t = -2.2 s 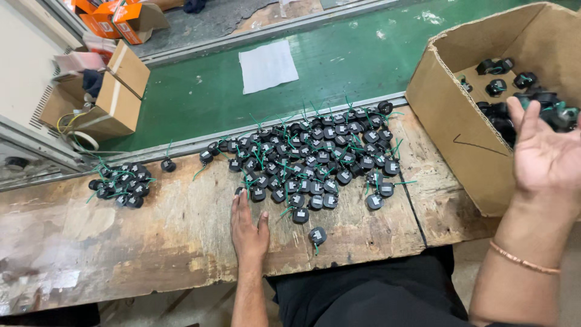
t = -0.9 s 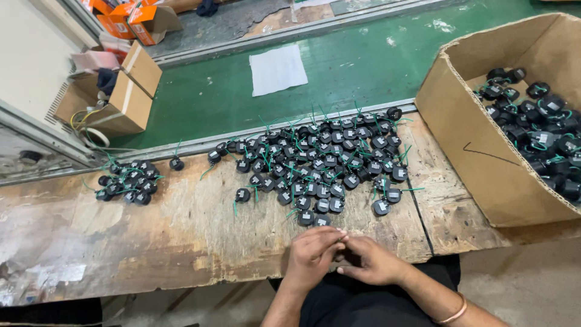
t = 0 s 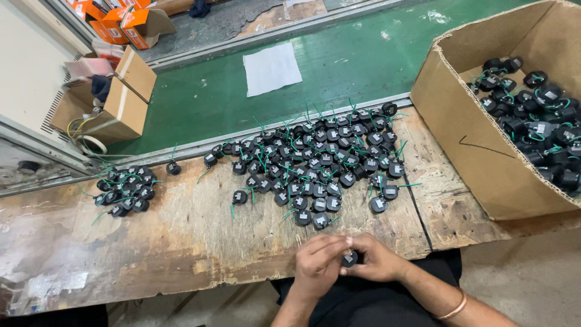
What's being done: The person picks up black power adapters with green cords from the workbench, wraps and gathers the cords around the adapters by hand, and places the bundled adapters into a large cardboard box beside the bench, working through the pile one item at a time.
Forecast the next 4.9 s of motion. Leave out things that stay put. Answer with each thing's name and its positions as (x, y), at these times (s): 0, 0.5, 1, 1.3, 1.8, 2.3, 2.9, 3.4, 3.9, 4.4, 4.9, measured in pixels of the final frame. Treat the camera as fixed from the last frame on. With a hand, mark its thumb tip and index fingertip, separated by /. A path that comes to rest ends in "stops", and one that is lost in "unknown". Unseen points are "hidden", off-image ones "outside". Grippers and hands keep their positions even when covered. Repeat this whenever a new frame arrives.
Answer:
black adapter with green cord: (302, 218) (302, 218) (304, 220) (291, 235) (318, 242) (348, 255) (350, 258) (346, 255) (349, 256) (353, 251) (357, 252)
black adapter with green cord: (320, 221) (320, 221) (320, 221) (320, 221) (320, 221) (320, 221) (320, 221) (320, 221) (320, 221) (318, 227) (351, 255)
left hand: (342, 249)/(347, 242) (341, 256)/(324, 254) (315, 236)/(310, 230) (298, 237)/(287, 228) (319, 250)/(312, 235) (346, 244)/(347, 236) (341, 240)/(340, 235) (345, 246)/(332, 246) (316, 230)/(311, 214) (317, 232)/(309, 222) (342, 245)/(341, 239)
right hand: (329, 272)/(328, 249) (329, 273)/(330, 256) (344, 265)/(326, 251) (342, 263)/(330, 254) (336, 264)/(324, 231) (333, 267)/(324, 233) (332, 272)/(326, 235) (336, 264)/(335, 244) (341, 264)/(328, 249) (343, 260)/(334, 257) (334, 271)/(328, 243)

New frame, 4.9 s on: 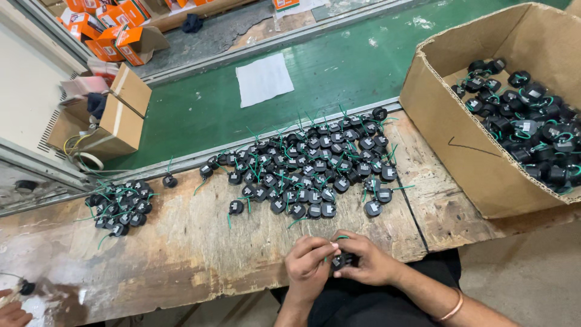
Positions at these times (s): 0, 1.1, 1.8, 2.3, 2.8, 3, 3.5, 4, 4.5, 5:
black adapter with green cord: (350, 258) hidden (347, 244) hidden hidden hidden hidden hidden hidden hidden
black adapter with green cord: (340, 262) (356, 266) (360, 256) (355, 264) (364, 240) (369, 238) (376, 238) (370, 239) (369, 243) (371, 239)
black adapter with green cord: (297, 211) (297, 211) (324, 252) (336, 263) (346, 238) (352, 235) (358, 234) (353, 235) (351, 240) (355, 235)
black adapter with green cord: (278, 206) (278, 206) (278, 206) (278, 206) (278, 206) (278, 206) (292, 237) (346, 251) (344, 254) (343, 246)
left hand: (335, 252)/(334, 246) (294, 221)/(286, 213) (315, 242)/(312, 231) (336, 262)/(326, 257) (287, 218)/(271, 207) (305, 223)/(295, 207) (292, 231)/(290, 221) (327, 247)/(331, 238) (338, 249)/(325, 245) (328, 239)/(315, 237)
right hand: (328, 278)/(321, 250) (332, 281)/(343, 268) (331, 271)/(324, 234) (328, 278)/(323, 253) (341, 248)/(325, 227) (349, 243)/(331, 224) (357, 241)/(339, 220) (344, 247)/(333, 218) (340, 256)/(329, 233) (345, 249)/(334, 228)

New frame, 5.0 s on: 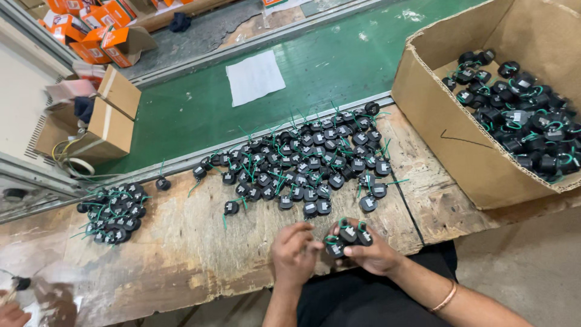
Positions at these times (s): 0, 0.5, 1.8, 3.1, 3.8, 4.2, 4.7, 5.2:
black adapter with green cord: (364, 237) (370, 228) (363, 226) (424, 234) hidden hidden hidden hidden
black adapter with green cord: (349, 233) (356, 223) (351, 217) hidden hidden hidden hidden hidden
black adapter with green cord: (335, 247) (344, 236) (334, 221) hidden hidden hidden hidden hidden
black adapter with green cord: (285, 203) (290, 218) (337, 236) (388, 221) hidden hidden hidden hidden
black adapter with green cord: hidden hidden hidden hidden (294, 220) (336, 247) (332, 252) (339, 244)
left hand: (322, 239)/(309, 237) (290, 222)/(287, 210) (326, 235)/(329, 229) (309, 218)/(294, 192) (293, 213)/(291, 205) (330, 235)/(339, 228) (335, 247)/(320, 241) (312, 236)/(304, 227)
right hand: (339, 248)/(327, 227) (350, 230)/(336, 208) (339, 235)/(331, 202) (385, 237)/(390, 210) (501, 159)/(525, 158) (323, 256)/(319, 241) (322, 263)/(328, 249) (327, 255)/(327, 240)

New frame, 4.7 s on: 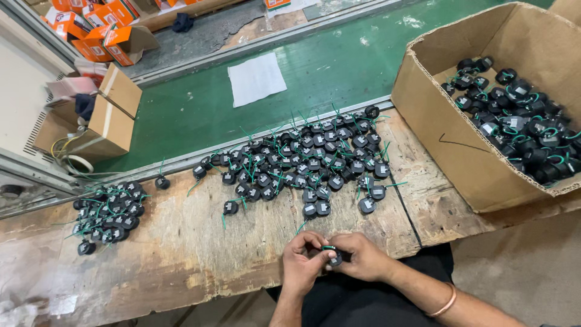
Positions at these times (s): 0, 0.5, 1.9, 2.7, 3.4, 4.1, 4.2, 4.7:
black adapter with green cord: (332, 257) (339, 249) (346, 251) hidden hidden hidden hidden hidden
black adapter with green cord: (310, 211) (310, 211) (333, 252) (341, 255) (345, 253) hidden hidden hidden
black adapter with green cord: (322, 208) (322, 208) (322, 208) (322, 208) (336, 255) (340, 250) (360, 239) (360, 241)
black adapter with green cord: (310, 195) (310, 195) (310, 195) (310, 195) (310, 195) (310, 195) (310, 195) (308, 225)
left hand: (335, 252)/(321, 246) (313, 240)/(305, 231) (324, 245)/(325, 239) (321, 218)/(309, 194) (335, 241)/(328, 237) (338, 241)/(325, 233) (324, 219)/(316, 210) (312, 225)/(308, 217)
right hand: (322, 267)/(328, 253) (328, 259)/(328, 245) (329, 265)/(324, 234) (333, 264)/(330, 244) (328, 269)/(321, 237) (330, 262)/(332, 241) (332, 252)/(342, 238) (330, 251)/(333, 229)

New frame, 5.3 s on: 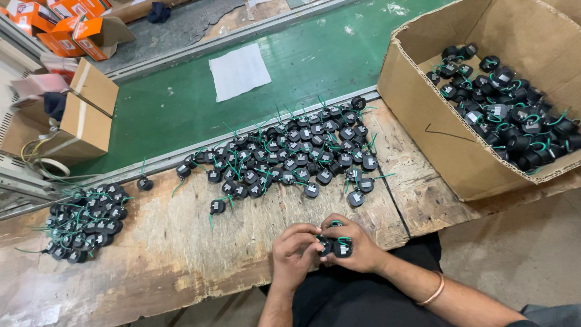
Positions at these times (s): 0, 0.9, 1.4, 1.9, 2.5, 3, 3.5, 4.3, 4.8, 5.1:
black adapter with green cord: (342, 248) (354, 228) (351, 229) (356, 230) (359, 218) (357, 221) (352, 232) (351, 220) (345, 229) (347, 229)
black adapter with green cord: (324, 245) (337, 221) (335, 220) (339, 223) (345, 211) (342, 212) (341, 220) (338, 208) hidden hidden
black adapter with green cord: (288, 178) (289, 194) (326, 234) (327, 238) (329, 226) (324, 216) hidden hidden hidden hidden
black adapter with green cord: hidden hidden (265, 183) (265, 183) (262, 183) (324, 236) (320, 234) (323, 232) hidden hidden
black adapter with green cord: hidden hidden hidden hidden hidden (274, 192) (274, 192) (285, 219) (325, 235) (326, 233)
left hand: (319, 243)/(316, 239) (294, 194)/(294, 188) (319, 220)/(319, 215) (328, 238)/(318, 233) (270, 189)/(264, 180) (313, 219)/(313, 214) (324, 229)/(309, 229) (284, 216)/(278, 213) (320, 224)/(325, 212) (325, 232)/(319, 227)
right hand: (318, 261)/(314, 235) (334, 233)/(319, 208) (327, 232)/(315, 203) (326, 240)/(318, 213) (334, 220)/(324, 200) (335, 225)/(323, 199) (320, 236)/(323, 204) (329, 221)/(323, 188) (324, 237)/(310, 199) (319, 240)/(314, 201)

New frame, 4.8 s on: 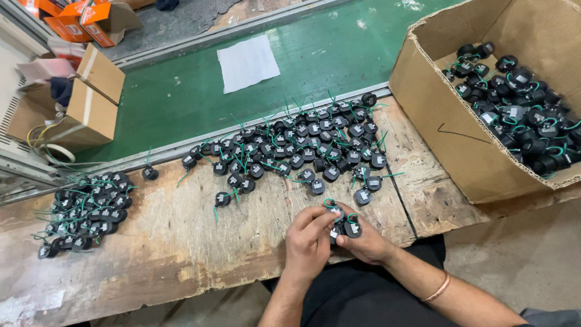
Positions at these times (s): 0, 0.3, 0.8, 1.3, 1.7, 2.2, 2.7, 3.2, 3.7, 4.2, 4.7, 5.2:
black adapter with green cord: (353, 228) (355, 229) (366, 222) (358, 223) hidden hidden hidden hidden hidden hidden hidden hidden
black adapter with green cord: (283, 168) (283, 168) (283, 168) (270, 198) (338, 230) (334, 232) (326, 232) hidden hidden hidden hidden hidden
black adapter with green cord: (317, 186) (317, 186) (317, 186) (317, 186) (317, 186) (317, 186) (317, 186) (312, 186) (310, 215) (334, 227) (336, 232) (353, 232)
black adapter with green cord: (307, 176) (307, 176) (307, 176) (307, 176) (307, 176) (307, 176) (307, 176) (307, 176) (307, 176) (307, 176) (307, 176) (343, 226)
left hand: (328, 222)/(334, 211) (332, 230)/(327, 225) (285, 188)/(284, 177) (265, 189)/(262, 180) (336, 217)/(336, 207) (336, 231)/(327, 225) (306, 223)/(299, 216) (307, 201)/(298, 186) (298, 206)/(298, 200) (330, 229)/(329, 222) (302, 181)/(296, 166) (338, 213)/(340, 208)
right hand: (332, 236)/(318, 197) (327, 239)/(322, 199) (349, 228)/(338, 188) (340, 234)/(329, 187) (339, 236)/(320, 192) (321, 242)/(323, 192) (338, 232)/(330, 187) (533, 140)/(539, 119) (434, 167)/(444, 146) (331, 241)/(329, 228) (327, 240)/(322, 227) (332, 237)/(325, 211)

